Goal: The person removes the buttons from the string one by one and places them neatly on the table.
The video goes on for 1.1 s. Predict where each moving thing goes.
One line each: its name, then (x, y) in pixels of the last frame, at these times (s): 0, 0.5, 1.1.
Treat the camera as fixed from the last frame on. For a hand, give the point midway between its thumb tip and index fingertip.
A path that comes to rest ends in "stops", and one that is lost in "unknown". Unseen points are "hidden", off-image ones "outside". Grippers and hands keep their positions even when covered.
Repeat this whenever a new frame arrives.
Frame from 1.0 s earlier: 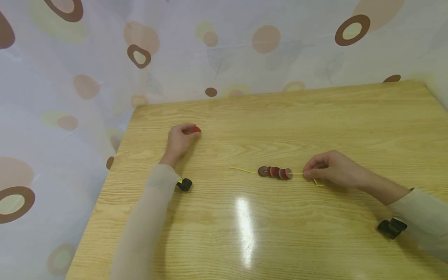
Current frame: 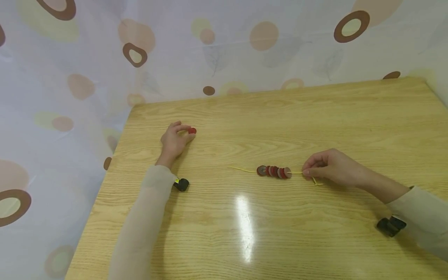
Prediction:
left hand: (200, 132) (198, 130) (231, 141)

